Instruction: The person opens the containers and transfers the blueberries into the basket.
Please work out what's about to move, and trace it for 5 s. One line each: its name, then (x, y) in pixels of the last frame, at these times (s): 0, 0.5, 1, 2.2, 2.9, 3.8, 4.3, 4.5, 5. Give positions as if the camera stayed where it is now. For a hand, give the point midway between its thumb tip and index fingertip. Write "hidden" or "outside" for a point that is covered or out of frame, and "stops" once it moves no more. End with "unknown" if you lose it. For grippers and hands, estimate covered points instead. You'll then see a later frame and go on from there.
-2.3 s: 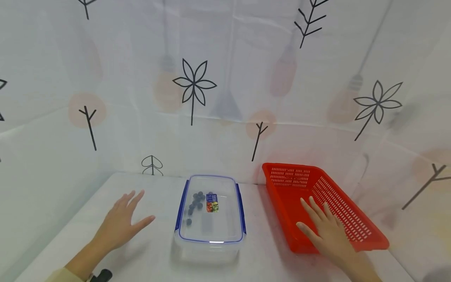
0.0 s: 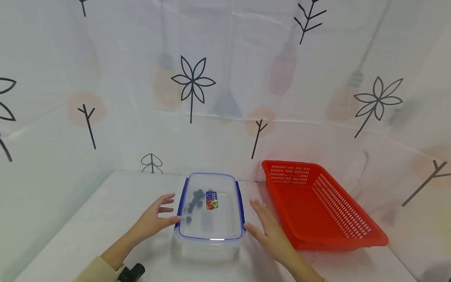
left hand: (184, 206) (187, 208) (186, 207) (185, 202) (181, 206) (191, 210) stops
right hand: (253, 212) (247, 211) (244, 217) (244, 217) (244, 217) (246, 213) (246, 209) stops

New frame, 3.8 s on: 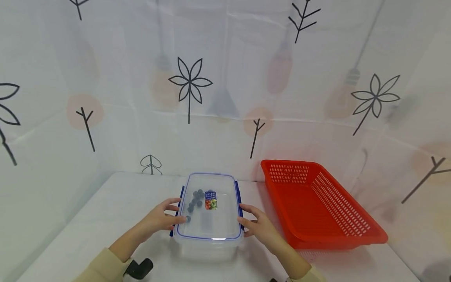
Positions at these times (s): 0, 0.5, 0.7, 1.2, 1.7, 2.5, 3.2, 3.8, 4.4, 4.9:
left hand: (189, 210) (190, 212) (189, 212) (189, 212) (189, 213) (187, 223) (189, 224) (188, 225) (188, 222) (186, 217)
right hand: (244, 212) (245, 208) (245, 206) (245, 206) (251, 210) (248, 220) (244, 226) (243, 225) (244, 223) (243, 219)

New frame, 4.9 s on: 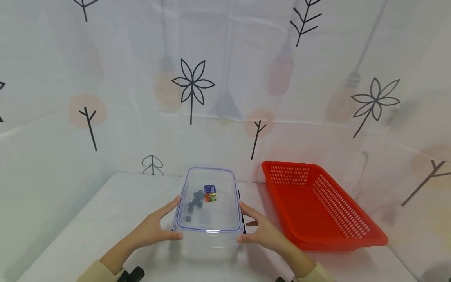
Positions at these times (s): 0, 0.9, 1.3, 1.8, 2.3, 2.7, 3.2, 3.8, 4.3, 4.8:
clear plastic lid with blue trim: (209, 199) (198, 194) (191, 193) (184, 192) (175, 192) (169, 192) (159, 193) (149, 193) (141, 193) (129, 192)
left hand: (187, 216) (174, 211) (169, 210) (161, 208) (150, 210) (142, 210) (131, 211) (119, 212) (110, 211) (96, 210)
right hand: (244, 219) (232, 213) (225, 213) (218, 212) (209, 212) (202, 212) (193, 213) (182, 214) (173, 215) (161, 215)

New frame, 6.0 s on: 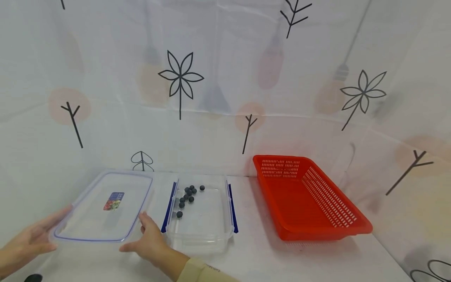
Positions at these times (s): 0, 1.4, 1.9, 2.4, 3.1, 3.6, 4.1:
clear plastic lid with blue trim: (108, 206) (113, 218) stops
left hand: (69, 224) (80, 239) (84, 225) (100, 212) (130, 210) (154, 207) (175, 207)
right hand: (134, 231) (139, 239) (135, 236) (134, 231) (156, 228) (172, 222) (191, 217)

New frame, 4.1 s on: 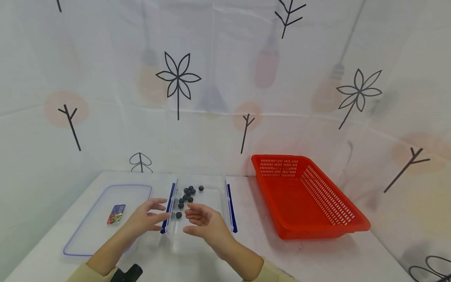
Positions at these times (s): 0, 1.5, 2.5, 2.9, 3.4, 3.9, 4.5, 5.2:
clear plastic container with blue latches: (199, 213) (200, 213) (201, 213) (201, 213) (202, 216) (205, 221) stops
left hand: (174, 208) (179, 214) (179, 213) (179, 213) (180, 217) (182, 222) stops
right hand: (190, 217) (221, 199) (214, 182) (213, 179) (211, 176) (210, 175) (205, 184) (211, 195)

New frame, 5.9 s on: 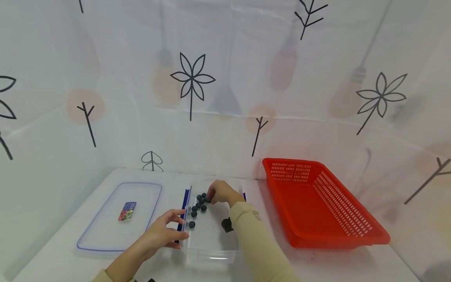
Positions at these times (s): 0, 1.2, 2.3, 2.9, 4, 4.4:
blueberry: (209, 199) (209, 193) (283, 172) (301, 175) (299, 203) (299, 203)
right hand: (216, 202) (215, 193) (289, 173) (307, 178) (311, 191) (303, 180)

